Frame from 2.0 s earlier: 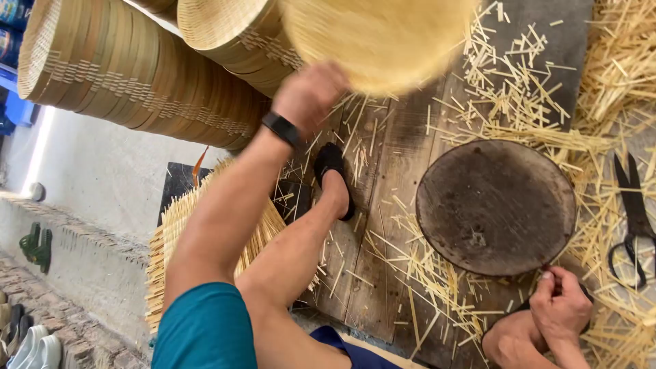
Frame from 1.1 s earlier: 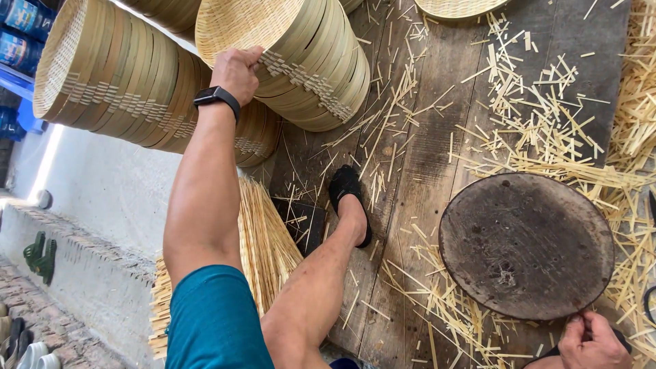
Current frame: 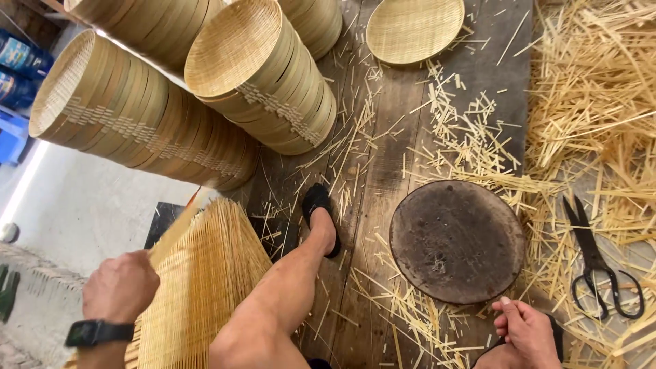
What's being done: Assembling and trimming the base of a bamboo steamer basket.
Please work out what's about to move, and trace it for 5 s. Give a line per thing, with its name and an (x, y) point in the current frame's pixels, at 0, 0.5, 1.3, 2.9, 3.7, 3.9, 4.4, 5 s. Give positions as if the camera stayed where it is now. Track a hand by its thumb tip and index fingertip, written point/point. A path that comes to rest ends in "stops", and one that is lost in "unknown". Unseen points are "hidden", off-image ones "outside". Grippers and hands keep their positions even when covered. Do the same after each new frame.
woven bamboo mat: (169, 241) (457, 253) (459, 237) (467, 239) stops
thin bamboo hoop: hidden hidden hidden hidden (575, 354) (577, 340) (511, 255) (489, 246)
left hand: (271, 253)/(266, 252) (419, 305)/(442, 287) (411, 251)/(391, 228) (447, 286)/(456, 244) (476, 195)/(470, 254) (478, 196)/(475, 251) (410, 177)/(420, 195) (407, 172)/(404, 191)
right hand: (503, 301)/(494, 311) (569, 271)/(534, 265) (517, 269)/(521, 267) unknown

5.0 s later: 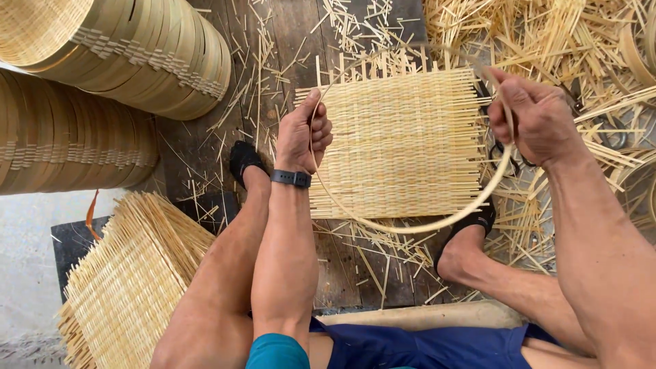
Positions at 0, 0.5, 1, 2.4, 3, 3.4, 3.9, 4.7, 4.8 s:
woven bamboo mat: (392, 144) (392, 144) (392, 144) (392, 144) (397, 117) (397, 122) (401, 126) (387, 128) (388, 136)
thin bamboo hoop: (412, 138) (406, 135) (393, 153) (390, 152) (397, 153) (398, 150) (397, 153) (386, 147) (387, 153)
left hand: (309, 91)/(314, 115) (317, 121)/(331, 137) (326, 156)/(320, 152) (324, 162)/(321, 159) (352, 117)/(339, 112) (376, 90)/(377, 86) (378, 91)/(376, 83) (378, 86)/(367, 100) (379, 87)/(370, 102)
right hand: (502, 91)/(483, 79) (489, 99)/(478, 102) (459, 144)/(454, 123) (454, 140)/(458, 135) (387, 195)/(398, 137) (368, 208)/(372, 164) (361, 210)/(366, 171) (391, 89)/(392, 92) (393, 87)/(396, 90)

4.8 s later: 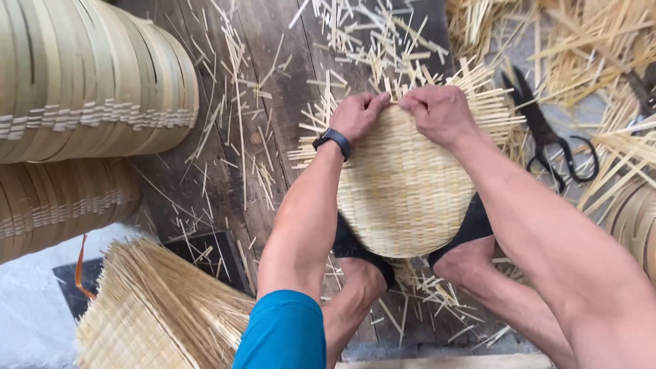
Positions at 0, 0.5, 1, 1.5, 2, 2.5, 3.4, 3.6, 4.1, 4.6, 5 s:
woven bamboo mat: (404, 174) (399, 179) (408, 184) (393, 151) (397, 174) (412, 175) (404, 189) (398, 185) (404, 179) (408, 184) (409, 192)
thin bamboo hoop: (404, 179) (399, 180) (407, 186) (392, 152) (396, 175) (417, 190) (402, 192) (398, 187) (404, 181) (408, 185) (410, 193)
round dark wooden mold with two handles: hidden hidden hidden hidden hidden (421, 188) (402, 189) (396, 186) (404, 180) (408, 184) (410, 193)
large black scissors: (542, 131) (542, 131) (542, 131) (542, 131) (542, 131) (542, 131) (539, 149) (531, 170) (489, 159) (470, 134) (490, 143)
left hand: (388, 93)/(377, 109) (387, 98)/(379, 113) (349, 118)/(347, 138) (274, 158)/(285, 166) (314, 157)/(321, 162) (276, 167)/(303, 164) (438, 188)/(377, 148) (427, 187)/(357, 153) (434, 183)/(368, 147) (435, 189)/(371, 147) (435, 211)/(395, 147)
right hand: (407, 99)/(411, 101) (442, 102)/(446, 136) (451, 106)/(454, 133) outside (472, 181)/(484, 170) (570, 138)/(518, 145) (532, 179)/(543, 167) (526, 188)/(552, 186) (488, 188)/(521, 168) (487, 158)/(519, 132) (495, 162)/(532, 148)

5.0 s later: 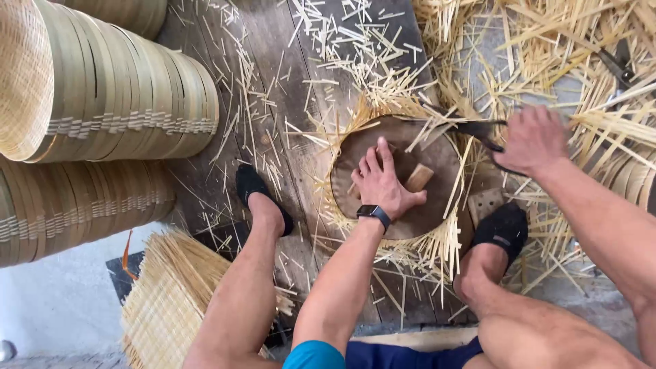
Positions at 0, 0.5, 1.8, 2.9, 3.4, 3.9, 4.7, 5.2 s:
woven bamboo mat: (397, 177) (396, 178) (393, 179) (388, 182) (385, 185) (384, 187) (385, 184) (382, 179)
thin bamboo hoop: (397, 178) (396, 179) (394, 181) (389, 184) (385, 187) (384, 188) (385, 186) (382, 180)
round dark wooden mold with two handles: (397, 178) (396, 178) (394, 180) (389, 183) (385, 188) (384, 188) (385, 186) (382, 180)
large black scissors: (479, 130) (464, 130) (482, 158) (479, 127) (471, 139) (479, 139) (450, 133) (440, 125)
left hand: (423, 195)/(379, 136) (413, 209)/(395, 138) (422, 204)/(379, 145) (427, 202)/(375, 149) (416, 212)/(386, 153) (404, 227)/(402, 162) (391, 216)/(409, 176) (415, 187)/(339, 167)
right hand: (488, 149)/(523, 133) (478, 145)/(502, 123) (489, 164)/(512, 164) (502, 146)/(519, 137) (497, 152)/(509, 133) (493, 144)/(509, 131) (481, 140)/(496, 130) (464, 146)/(478, 121)

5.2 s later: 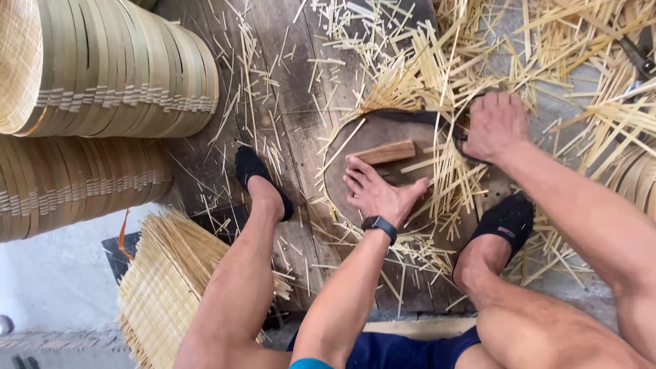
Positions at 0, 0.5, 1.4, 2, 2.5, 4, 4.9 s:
woven bamboo mat: (391, 171) (390, 175) (390, 182) (392, 185) (394, 190) hidden hidden
thin bamboo hoop: (391, 172) (390, 176) (390, 182) (392, 185) (394, 190) (408, 191) (405, 189)
round dark wooden mold with two handles: (391, 172) (389, 175) (390, 182) (390, 185) (392, 190) (409, 189) (403, 191)
large black scissors: (451, 117) (452, 119) (489, 116) (465, 109) (592, 77) (547, 98) (547, 98)
left hand: (424, 181)/(346, 158) (420, 205)/(361, 148) (381, 232)/(397, 159) (372, 231)/(413, 165) (429, 219)/(401, 157) (407, 125)/(399, 124) (337, 186)/(331, 190)
right hand: (475, 140)/(490, 114) (469, 137)/(495, 107) (504, 140)/(532, 137) (510, 116)/(527, 103) (567, 112)/(602, 123) (465, 170)/(472, 171) (468, 197)/(480, 188)

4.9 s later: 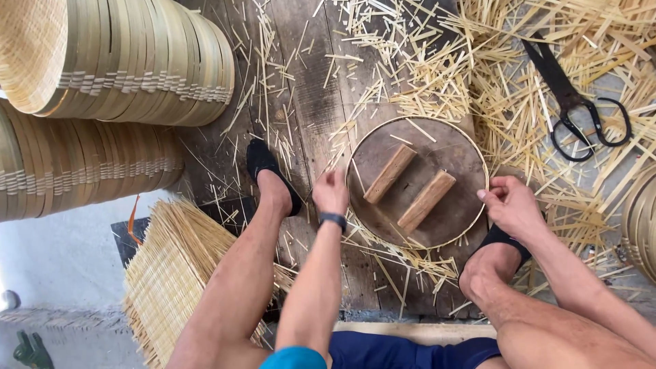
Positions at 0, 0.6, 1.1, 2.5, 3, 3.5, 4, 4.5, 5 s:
woven bamboo mat: hidden hidden hidden (452, 120) (324, 138) (384, 155) (418, 158) (343, 39) outside
thin bamboo hoop: (417, 182) (422, 167) (417, 158) (452, 126) (324, 138) (384, 155) (418, 158) (343, 39) (2, 59)
round dark wooden mold with two handles: (417, 182) (422, 167) (418, 158) (449, 152) (477, 198) (454, 175) (444, 173) stops
left hand: (349, 174)/(342, 179) (361, 194)/(367, 199) (398, 214)/(396, 211) (416, 161)/(404, 133) (248, 135)/(271, 150) (300, 135)/(312, 140) (493, 199)/(478, 162) (294, 140)/(305, 120) (48, 89)/(42, 66)
right hand: (481, 193)/(493, 185) (478, 193)/(478, 198) (469, 195)/(470, 198) (449, 170)/(429, 153) (511, 210)/(487, 193) (498, 201)/(482, 199) (505, 211)/(510, 202) (513, 203)/(515, 199) (521, 206)/(525, 203)

